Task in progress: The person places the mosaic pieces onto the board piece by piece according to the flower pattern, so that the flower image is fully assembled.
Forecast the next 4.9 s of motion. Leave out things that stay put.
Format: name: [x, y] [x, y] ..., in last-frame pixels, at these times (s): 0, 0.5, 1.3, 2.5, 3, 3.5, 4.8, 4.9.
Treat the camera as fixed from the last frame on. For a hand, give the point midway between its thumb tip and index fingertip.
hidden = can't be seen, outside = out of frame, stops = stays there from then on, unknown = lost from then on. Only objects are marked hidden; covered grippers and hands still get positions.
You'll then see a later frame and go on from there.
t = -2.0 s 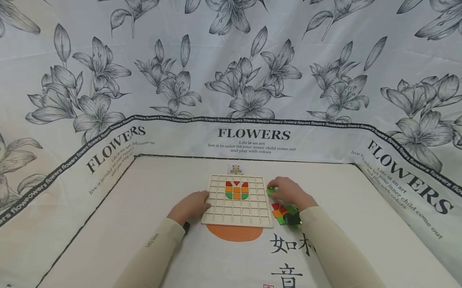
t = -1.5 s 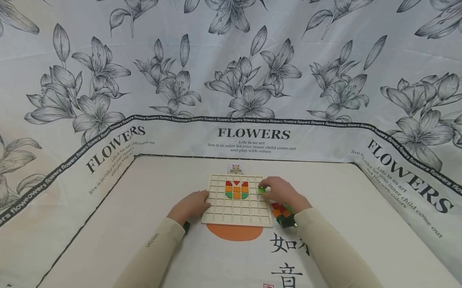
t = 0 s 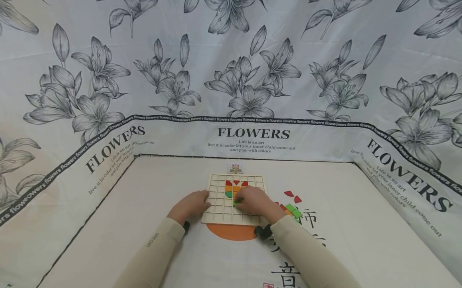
right hand: [242, 205] [241, 203] [255, 195] [290, 189] [295, 192] [295, 194] [289, 193] [288, 192]

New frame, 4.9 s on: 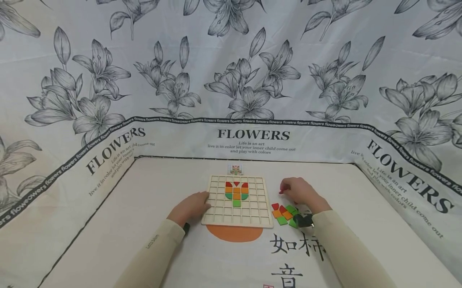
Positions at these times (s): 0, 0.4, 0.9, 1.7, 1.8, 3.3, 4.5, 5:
red quarter-circle tile: [282, 192] [278, 187] [270, 190] [253, 199] [251, 200] [245, 204] stops
right hand: [288, 193] [282, 187] [275, 188] [259, 195] [257, 196] [249, 201] [261, 198] [284, 193]

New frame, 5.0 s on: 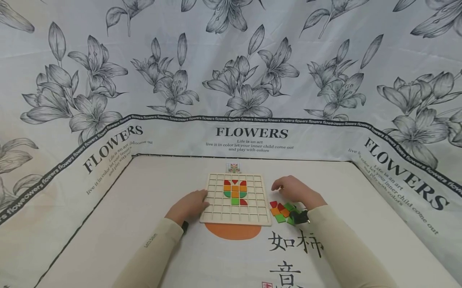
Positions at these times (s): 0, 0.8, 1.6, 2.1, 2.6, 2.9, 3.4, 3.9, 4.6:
red quarter-circle tile: hidden [295, 198] [296, 199] [287, 196] [275, 193] [263, 193] [250, 193] [243, 194] [234, 198]
right hand: [283, 191] [301, 198] [302, 198] [291, 195] [278, 191] [269, 192] [257, 192] [249, 192] [239, 196]

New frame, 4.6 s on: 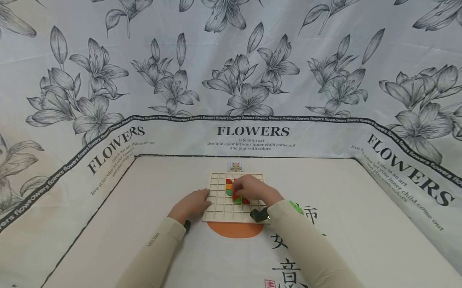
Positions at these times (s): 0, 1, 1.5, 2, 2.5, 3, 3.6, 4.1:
right hand: [241, 194] [236, 194] [236, 197] [236, 199] [240, 194] [252, 190] [268, 188] [282, 194]

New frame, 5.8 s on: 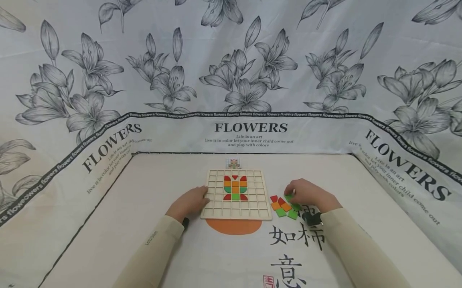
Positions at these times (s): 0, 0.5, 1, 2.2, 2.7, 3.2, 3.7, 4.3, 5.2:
light green square tile: [289, 198] [284, 193] [272, 190] [254, 200] stops
right hand: [293, 199] [289, 195] [277, 192] [259, 200] [258, 198] [258, 199] [258, 198] [275, 194] [300, 204]

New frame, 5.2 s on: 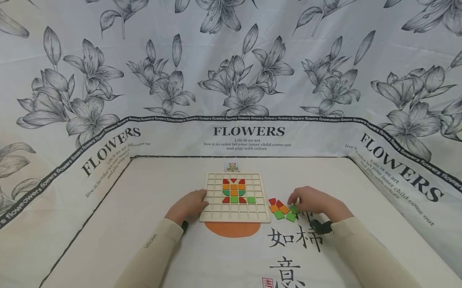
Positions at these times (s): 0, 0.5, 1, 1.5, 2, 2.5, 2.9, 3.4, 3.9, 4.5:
light green square tile: [294, 209] [294, 209] [295, 209] [292, 204] [283, 196] [266, 193] [254, 191] [241, 192] [227, 198] [218, 199]
right hand: [298, 207] [301, 211] [301, 210] [298, 204] [288, 198] [271, 194] [258, 193] [246, 195] [231, 199] [224, 202]

